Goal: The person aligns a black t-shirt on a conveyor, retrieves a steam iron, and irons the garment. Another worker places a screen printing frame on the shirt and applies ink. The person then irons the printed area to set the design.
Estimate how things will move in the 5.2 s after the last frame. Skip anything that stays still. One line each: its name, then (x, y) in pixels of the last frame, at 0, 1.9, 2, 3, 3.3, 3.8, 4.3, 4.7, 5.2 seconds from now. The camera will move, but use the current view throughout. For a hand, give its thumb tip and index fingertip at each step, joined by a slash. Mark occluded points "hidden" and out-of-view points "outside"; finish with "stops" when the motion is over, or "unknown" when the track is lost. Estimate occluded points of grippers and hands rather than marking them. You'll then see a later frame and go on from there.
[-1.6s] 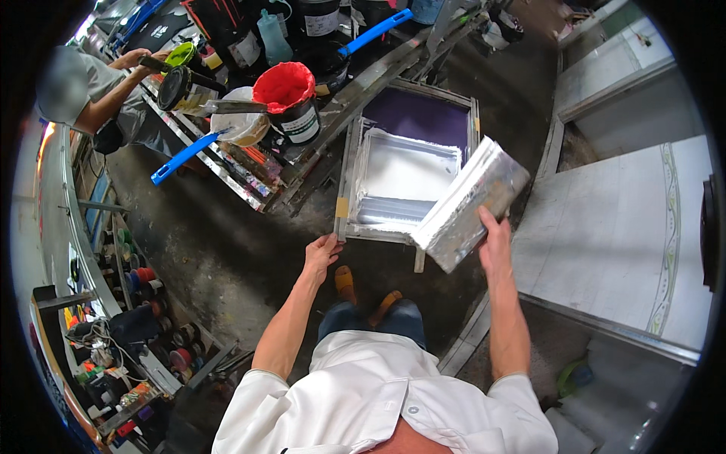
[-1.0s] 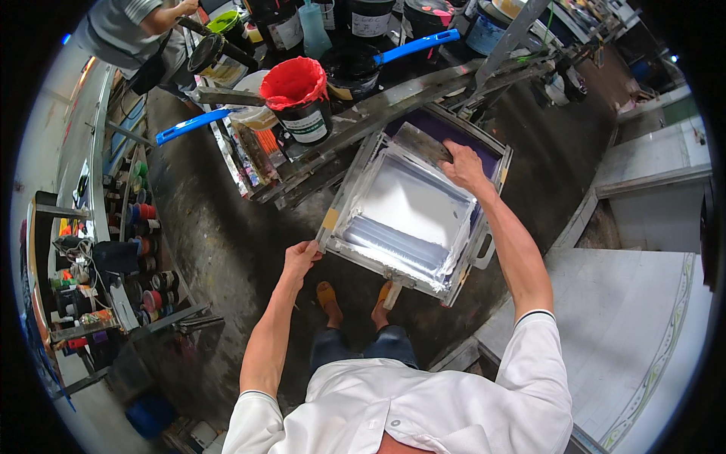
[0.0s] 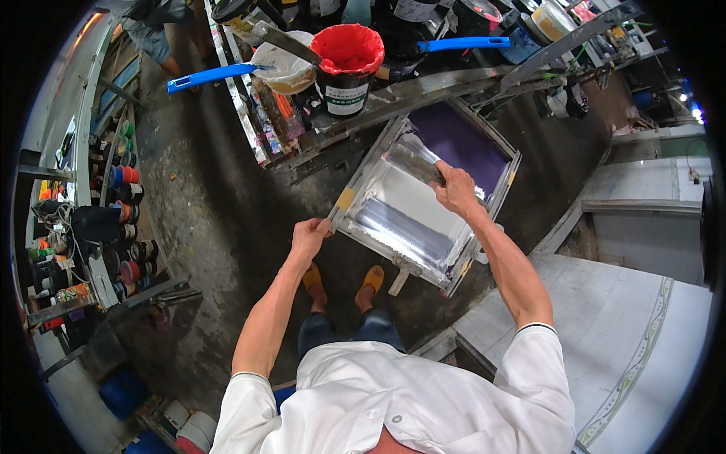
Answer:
ink-stained metal squeegee: (429, 170) (397, 223) (399, 221) (459, 149) (449, 183) (428, 221) (421, 234) (424, 234) (457, 201)
left hand: (328, 220)/(331, 226) (327, 220)/(330, 225) (326, 220)/(329, 225) (319, 220)/(323, 226) (319, 220)/(322, 227) (322, 218)/(326, 224) (322, 217)/(326, 224) (323, 220)/(325, 228) (318, 218)/(313, 218)
right hand: (435, 183)/(438, 174) (405, 227)/(403, 218) (405, 226)/(402, 218) (465, 154)/(462, 146) (454, 185)/(453, 174) (434, 226)/(432, 214) (425, 237)/(422, 228) (427, 235)/(421, 225) (470, 195)/(458, 184)

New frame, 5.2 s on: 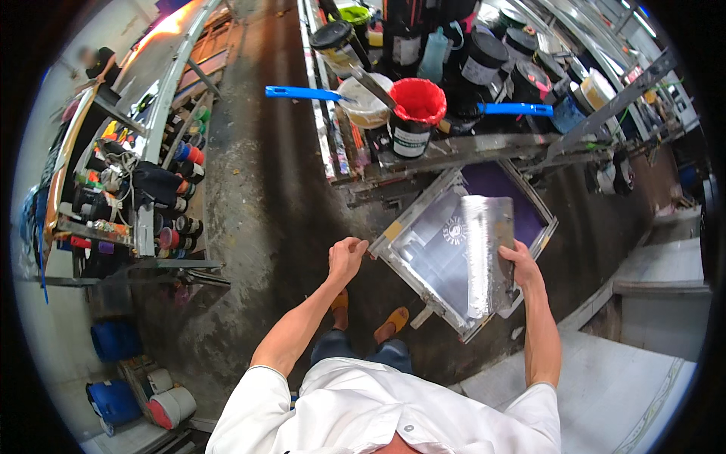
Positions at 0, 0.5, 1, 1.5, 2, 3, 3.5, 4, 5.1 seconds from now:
ink-stained metal squeegee: (489, 254) (513, 256) (492, 273) (487, 279) (485, 286) (480, 302) (475, 309) (477, 311) (477, 318)
white ink tub with blue spatula: (365, 101) (365, 101) (367, 99) (373, 91) (383, 90) (401, 93) (405, 92) (401, 84) (403, 84)
left hand: (363, 243)/(359, 242) (344, 149)/(322, 107) (365, 142)/(358, 93) (370, 131)/(373, 86) (377, 123)/(378, 78) (390, 112)/(386, 92) (389, 99)/(381, 99) (396, 111)/(392, 87) (407, 110)/(398, 88)
right hand: (501, 249)/(493, 239) (528, 263)/(525, 251) (506, 283)/(506, 271) (502, 290)/(501, 278) (497, 297)/(498, 285) (493, 312)/(496, 302) (488, 320)/(492, 310) (490, 322)/(495, 313) (489, 323)/(489, 316)

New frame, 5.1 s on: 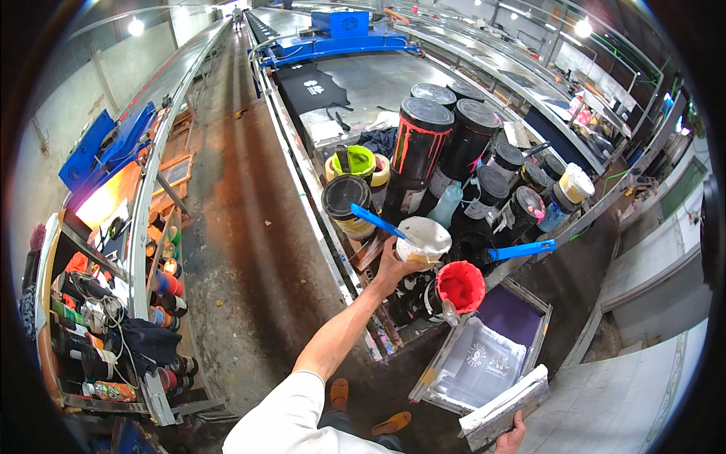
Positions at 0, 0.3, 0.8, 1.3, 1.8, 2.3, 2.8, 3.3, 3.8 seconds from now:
ink-stained metal squeegee: (506, 410) (506, 411) (506, 411) (503, 412) (502, 410) (521, 403) (592, 369) (649, 386) (642, 397)
white ink tub with blue spatula: (421, 243) (422, 244) (424, 242) (422, 242) (402, 242) (339, 260) (380, 367) (485, 380) (511, 376)
left hand: (423, 265)/(405, 236) (428, 266)/(411, 232) (432, 263)/(418, 233) (430, 261)/(417, 233) (411, 262)/(395, 238) (356, 294)/(322, 255) (380, 412)/(359, 358) (474, 414)/(479, 381) (500, 410)/(496, 366)
right hand: (518, 411)/(514, 404) (517, 413)/(514, 406) (520, 415)/(517, 407) (518, 416)/(515, 409) (515, 415)/(515, 406) (535, 410)/(532, 399) (612, 383)/(613, 366) (639, 416)/(651, 399) (602, 427)/(614, 420)

